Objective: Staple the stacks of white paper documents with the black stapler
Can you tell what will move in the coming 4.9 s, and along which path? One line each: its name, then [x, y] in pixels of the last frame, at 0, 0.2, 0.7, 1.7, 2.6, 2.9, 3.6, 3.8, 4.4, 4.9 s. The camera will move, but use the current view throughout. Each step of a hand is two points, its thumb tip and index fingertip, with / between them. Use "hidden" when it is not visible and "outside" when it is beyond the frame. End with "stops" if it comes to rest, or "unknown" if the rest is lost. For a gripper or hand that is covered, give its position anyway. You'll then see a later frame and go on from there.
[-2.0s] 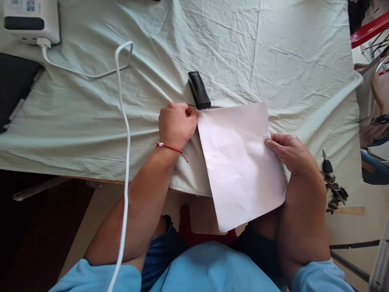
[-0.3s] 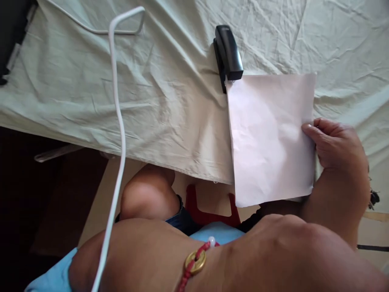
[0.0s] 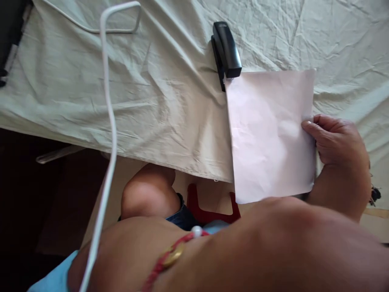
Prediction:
stack of white paper: [272, 135] [278, 130] [269, 132] [283, 130] [291, 112] [285, 114] [273, 127] [275, 126] stops
right hand: [304, 125]/[303, 130] [306, 125]/[306, 129] [307, 124]/[307, 128] [322, 119]/[321, 122] [339, 112]/[341, 115] [324, 110]/[323, 112] [316, 109]/[319, 109] [317, 110]/[321, 109] [325, 108]/[331, 106] [323, 105]/[327, 104]

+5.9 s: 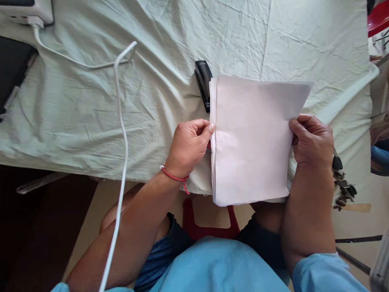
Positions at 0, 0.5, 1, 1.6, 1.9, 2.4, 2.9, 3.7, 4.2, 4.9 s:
stack of white paper: [254, 140] [252, 143] [254, 143] [253, 143] [253, 143] [255, 141] [254, 142] [250, 143] [232, 114] [207, 93]
left hand: [218, 125]/[215, 137] [218, 128]/[214, 140] [217, 127]/[215, 140] [219, 128]/[215, 140] [218, 127]/[214, 142] [217, 126]/[212, 142] [217, 126]/[209, 143] [216, 129]/[209, 144] [204, 108]/[199, 120] [172, 100]/[169, 107]
right hand: [288, 122]/[292, 119] [282, 120]/[289, 126] [284, 121]/[285, 123] [283, 122]/[283, 122] [283, 122]/[283, 121] [288, 116]/[289, 120] [286, 118]/[286, 123] [281, 122]/[283, 120] [298, 111]/[287, 115] [278, 128]/[264, 130]

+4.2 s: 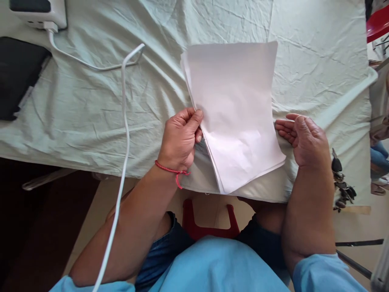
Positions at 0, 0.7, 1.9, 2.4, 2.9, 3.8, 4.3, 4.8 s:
stack of white paper: [234, 115] [210, 94] [266, 82] [257, 131] [261, 92] [248, 166] [251, 155] [249, 152]
left hand: [207, 109]/[202, 120] [176, 101]/[174, 107] [198, 113]/[184, 101] [210, 131]/[198, 103] unknown
right hand: [298, 113]/[287, 117] [278, 129]/[264, 131] [300, 133]/[317, 122] [289, 139]/[301, 131] [298, 129]/[304, 127] [279, 147]/[272, 144] [272, 136]/[272, 137] [276, 134]/[275, 136]

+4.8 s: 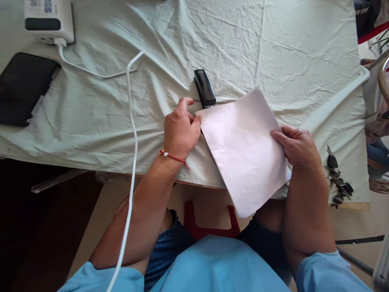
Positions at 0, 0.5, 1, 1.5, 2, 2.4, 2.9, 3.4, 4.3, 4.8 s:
stack of white paper: [245, 151] [246, 148] [248, 146] [255, 136] [271, 109] [253, 119] [248, 127] [249, 125] [246, 130] [246, 126]
left hand: [197, 118]/[195, 102] [195, 116]/[204, 106] [195, 121]/[207, 99] [199, 116]/[205, 94] [206, 102]/[209, 118] [218, 127]/[212, 134] [216, 126]/[211, 134] [219, 131]/[207, 139] [221, 129]/[205, 134] [211, 127]/[204, 122]
right hand: [270, 132]/[270, 135] [272, 131]/[271, 132] [273, 130]/[273, 132] [280, 126]/[281, 128] [300, 116]/[302, 122] [281, 118]/[282, 123] [278, 122]/[279, 122] stops

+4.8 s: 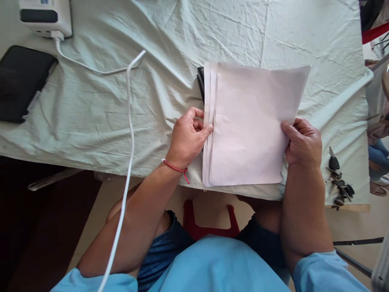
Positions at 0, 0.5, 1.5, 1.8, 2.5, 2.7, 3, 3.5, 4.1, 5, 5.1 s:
left hand: [213, 126]/[206, 122] [211, 128]/[210, 125] [218, 128]/[209, 132] [212, 126]/[205, 123] [206, 127]/[211, 126] [208, 125]/[213, 125] [211, 123]/[214, 123] [212, 126]/[212, 128] [209, 124]/[211, 127] [208, 124]/[209, 127] [207, 124]/[208, 126]

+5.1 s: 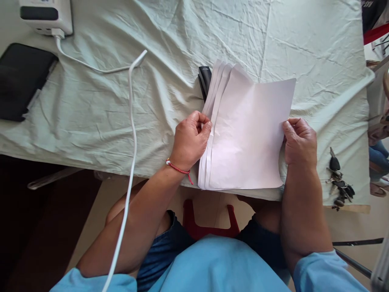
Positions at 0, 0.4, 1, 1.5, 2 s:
stack of white paper: [246, 131] [244, 131] [244, 132] [236, 109] [210, 67]
left hand: [208, 124]/[208, 126] [210, 123]/[207, 114] [220, 129]/[214, 136] [213, 113]/[213, 114] [185, 99]/[187, 94]
right hand: [281, 121]/[283, 126] [278, 122]/[278, 125] [278, 121]/[279, 123] [296, 112]/[285, 117] [292, 121]/[267, 117]

